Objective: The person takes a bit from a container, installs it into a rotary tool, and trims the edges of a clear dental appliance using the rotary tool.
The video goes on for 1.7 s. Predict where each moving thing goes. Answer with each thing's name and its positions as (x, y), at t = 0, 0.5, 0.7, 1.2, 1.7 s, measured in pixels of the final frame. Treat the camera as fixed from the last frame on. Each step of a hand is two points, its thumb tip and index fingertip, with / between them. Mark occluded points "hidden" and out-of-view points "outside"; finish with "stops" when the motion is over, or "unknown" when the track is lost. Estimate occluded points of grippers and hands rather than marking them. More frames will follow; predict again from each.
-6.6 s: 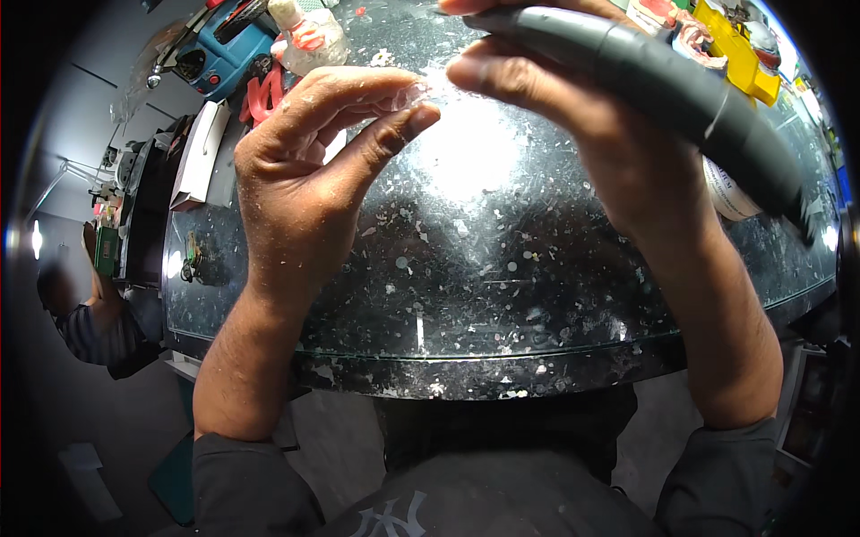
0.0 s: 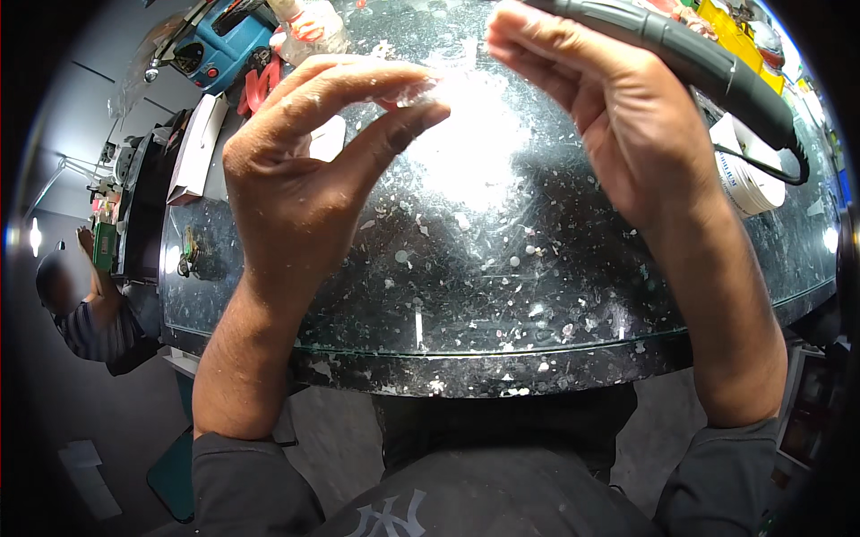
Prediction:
clear dental appliance: (423, 91) (426, 63) (428, 64) (427, 76) (430, 84)
left hand: (419, 130)/(419, 84) (402, 110)/(389, 74) (402, 112)/(390, 73) (405, 120)/(406, 78) (415, 124)/(415, 82)

